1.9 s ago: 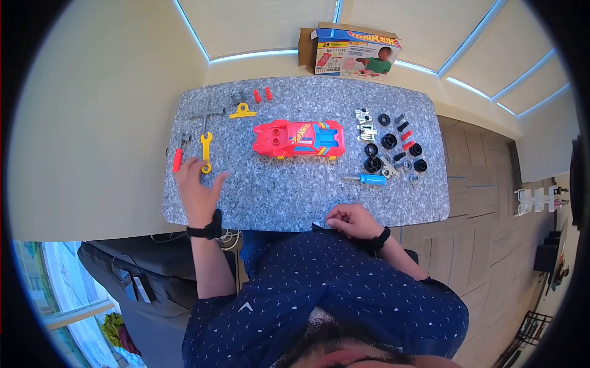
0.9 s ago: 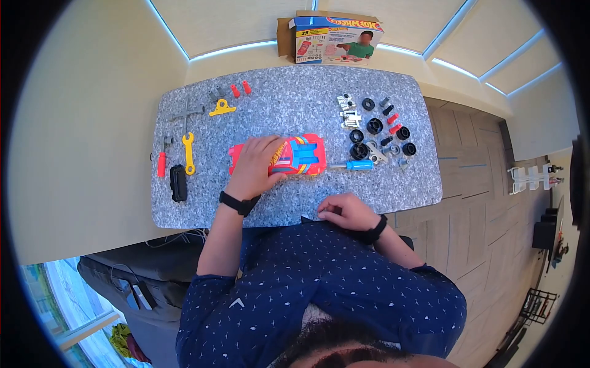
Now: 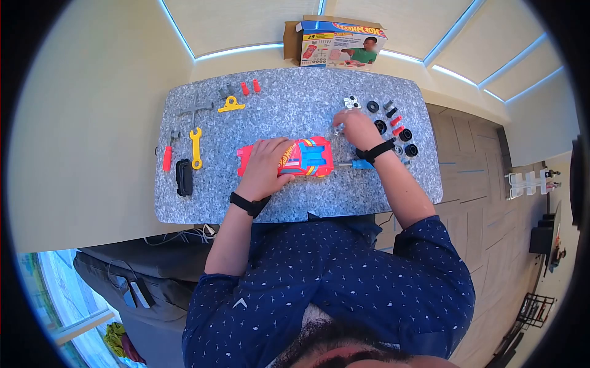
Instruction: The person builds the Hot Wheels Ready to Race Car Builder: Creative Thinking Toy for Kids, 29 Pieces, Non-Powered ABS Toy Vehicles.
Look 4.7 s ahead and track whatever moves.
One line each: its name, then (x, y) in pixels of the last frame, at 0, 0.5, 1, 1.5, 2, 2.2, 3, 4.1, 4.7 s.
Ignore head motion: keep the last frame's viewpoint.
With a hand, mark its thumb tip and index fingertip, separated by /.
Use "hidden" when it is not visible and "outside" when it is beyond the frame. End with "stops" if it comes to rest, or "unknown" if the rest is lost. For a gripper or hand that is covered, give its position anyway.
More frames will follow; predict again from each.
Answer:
chrome engine piece with pipes: (341, 127) (331, 126) (316, 153) (313, 155) (320, 154) stops
chrome engine piece with two holes: (351, 103) (351, 103) (351, 103) (351, 103) (349, 104) (348, 104) (274, 157) stops
left hand: (293, 179)/(296, 142) (293, 178)/(296, 142) (294, 178)/(295, 141) (292, 178)/(296, 141) (296, 179)/(300, 143) (298, 180)/(301, 141) (282, 173)/(282, 143) (272, 172)/(272, 148) (271, 167)/(272, 139)
right hand: (345, 127)/(338, 126) (328, 134)/(331, 117) (318, 163)/(307, 144) (318, 160)/(317, 153) (354, 108)/(345, 97) (353, 106)/(344, 97) (299, 153)/(297, 151) (383, 134)/(388, 125) (403, 125)/(401, 119)

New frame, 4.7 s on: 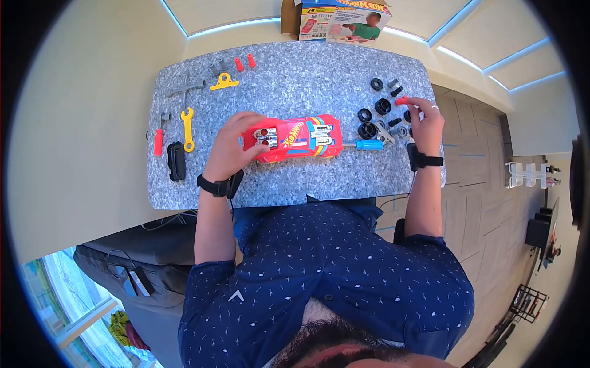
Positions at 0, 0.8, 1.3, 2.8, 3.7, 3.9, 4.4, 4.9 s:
blue-handled screwdriver: (366, 144) (366, 144) (366, 144) (354, 141) (279, 120) (254, 114) (254, 116) (262, 112)
left hand: (266, 149)/(267, 119) (258, 129)/(256, 114) (268, 136)/(273, 122) (262, 146)/(265, 137) (261, 131)/(259, 120) (257, 131)/(257, 125) (260, 132)/(260, 123) (260, 128)/(259, 115)
right hand: (409, 106)/(407, 100) (334, 123)/(330, 118) (409, 103)/(410, 93) (354, 140)/(355, 129) (272, 124)/(266, 109) (262, 110)/(247, 100) (253, 117)/(254, 105) (251, 116)/(248, 103)

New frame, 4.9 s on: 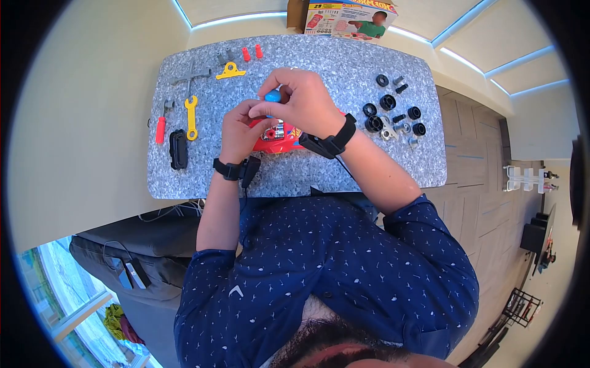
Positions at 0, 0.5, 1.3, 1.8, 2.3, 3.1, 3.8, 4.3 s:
red toy car body: (290, 137) (289, 138) (289, 139) (288, 143) (285, 144) (280, 146) (286, 144) (288, 143)
blue-handled screwdriver: (273, 98) (268, 95) (270, 96) (270, 108) (268, 115) stops
left hand: (266, 118)/(265, 104) (264, 120)/(262, 106) (264, 120)/(261, 102) (264, 132)/(262, 110) (268, 131)/(267, 110) (266, 129)/(268, 111) (272, 134)/(269, 110) (275, 138)/(272, 119)
right hand: (260, 102)/(258, 90) (256, 109)/(256, 90) (264, 107)/(255, 91) (267, 117)/(255, 104) (264, 122)/(261, 108) (260, 130)/(258, 110) (267, 129)/(260, 116) (266, 129)/(259, 114)

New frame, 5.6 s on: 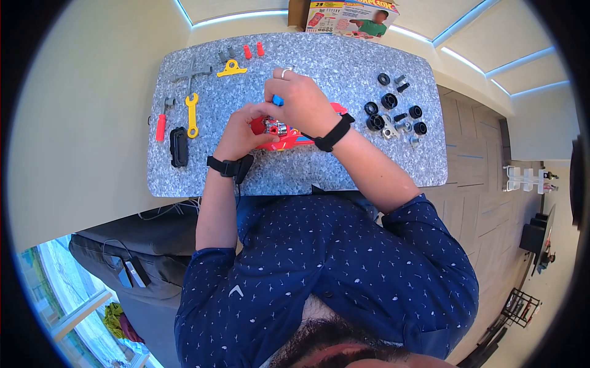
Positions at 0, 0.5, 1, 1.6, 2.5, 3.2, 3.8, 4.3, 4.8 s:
red toy car body: (293, 136) (303, 124) (307, 124) (307, 123) (309, 110) (309, 111) (309, 108) (311, 111) (311, 114)
blue-handled screwdriver: (277, 101) (392, 107) (369, 142) (371, 138) (381, 153) (360, 165) (389, 134) stops
black toy wheel: (375, 122) (375, 122) (375, 122) (375, 122) (313, 137) (291, 132) (290, 131) (292, 133) (291, 137)
left hand: (275, 141)/(273, 117) (279, 140)/(281, 112) (280, 139)/(281, 114) (275, 154)/(288, 107) (284, 132)/(279, 108) (291, 145)/(279, 110) (291, 144)/(283, 109) (294, 151)/(285, 112) (291, 156)/(284, 115)
right hand: (258, 107)/(271, 100) (404, 106)/(390, 97) (369, 141)/(362, 134) (367, 143)/(374, 130) (318, 151)/(317, 122) (362, 172)/(359, 164) (396, 137)/(399, 128) (410, 134)/(413, 119) (418, 130)/(427, 119)

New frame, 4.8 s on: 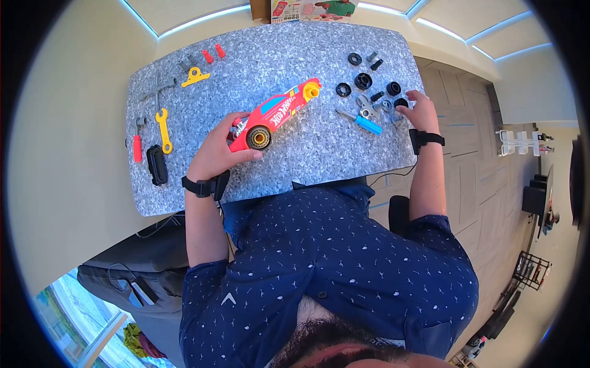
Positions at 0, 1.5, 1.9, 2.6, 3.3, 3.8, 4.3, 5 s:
red toy car body: (276, 111) (273, 118) (273, 117) (274, 119) (273, 118) (274, 118) (271, 129) (272, 127)
black toy wheel: (259, 138) (253, 143) (252, 142) (254, 143) (254, 142) (254, 142) (246, 151) (246, 149)
black toy wheel: (394, 88) (313, 102) (313, 101) (314, 103) (315, 101) (314, 101) (310, 121) (311, 118)
gray brake disc: hidden hidden hidden hidden (343, 96) (343, 93) (321, 113) (315, 117)
left hand: (261, 159)/(249, 117) (254, 164)/(245, 118) (254, 164)/(246, 118) (255, 164)/(246, 117) (257, 163)/(246, 117) (256, 163)/(247, 117) (243, 172)/(243, 123) (244, 171)/(242, 123)
right hand: (398, 108)/(407, 95) (340, 106)/(342, 81) (365, 105)/(371, 91) (359, 109)/(363, 93) (340, 105)/(343, 97) (340, 108)/(339, 84) (323, 130)/(320, 98) (317, 133)/(314, 105)

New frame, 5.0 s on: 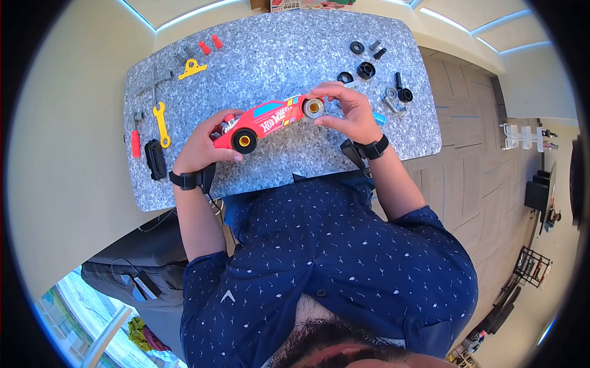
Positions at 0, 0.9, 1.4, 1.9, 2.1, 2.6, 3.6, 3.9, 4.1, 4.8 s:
red toy car body: (270, 118) (269, 118) (268, 117) (267, 111) (269, 109) (272, 112) (269, 105) (268, 105) (266, 104) (258, 106)
black toy wheel: (244, 141) (244, 141) (243, 140) (245, 137) (248, 135) (251, 136) stops
black toy wheel: (312, 108) (311, 107) (310, 104) (310, 97) (311, 95) (313, 96) (311, 90) stops
gray brake disc: (314, 108) (314, 108) (313, 104) (312, 97) (313, 95) (315, 96) (313, 91) stops
black plastic ring: (345, 77) (345, 77) (345, 77) (345, 77) (345, 77) (341, 80) (238, 138) stops
left hand: (242, 164)/(240, 114) (242, 164)/(239, 114) (243, 163)/(239, 114) (243, 158)/(238, 113) (247, 156)/(239, 112) (250, 161)/(242, 114) (257, 154)/(245, 114) stops
right hand: (317, 124)/(313, 95) (315, 122)/(311, 96) (312, 117)/(309, 95) (377, 90)/(383, 79) (348, 85)/(356, 71) (338, 83)/(337, 71) (256, 150)/(253, 130) (260, 147)/(256, 122) (261, 144)/(255, 116) (260, 147)/(250, 125)

